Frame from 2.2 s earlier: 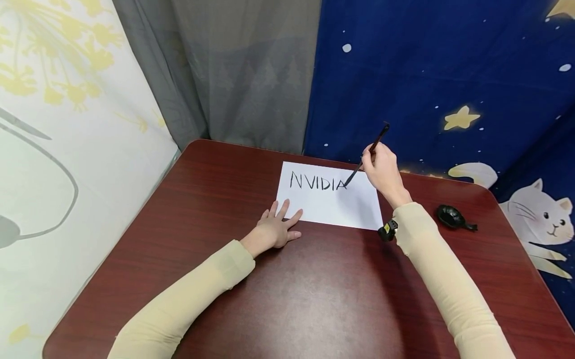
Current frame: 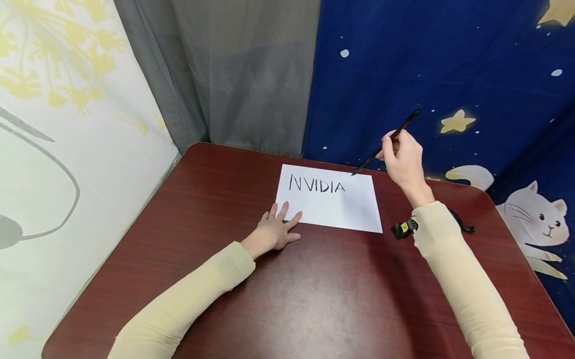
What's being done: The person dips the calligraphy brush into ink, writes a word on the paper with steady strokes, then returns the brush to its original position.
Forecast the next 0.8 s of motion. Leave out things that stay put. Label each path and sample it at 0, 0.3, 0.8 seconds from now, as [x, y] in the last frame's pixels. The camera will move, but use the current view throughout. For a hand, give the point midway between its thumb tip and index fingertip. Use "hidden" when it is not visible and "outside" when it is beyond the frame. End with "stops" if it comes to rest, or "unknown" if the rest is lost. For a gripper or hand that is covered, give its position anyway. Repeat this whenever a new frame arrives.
dark calligraphy brush: [387, 143] [392, 139] [414, 129]
right hand: [380, 137] [386, 132] [404, 124]

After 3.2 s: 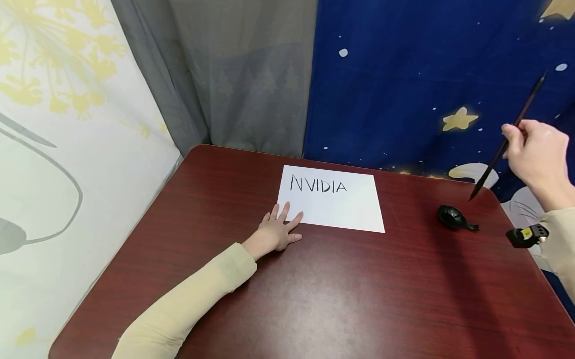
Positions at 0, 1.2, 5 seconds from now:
dark calligraphy brush: [509, 138] [500, 182] hidden
right hand: [509, 131] [498, 165] unknown

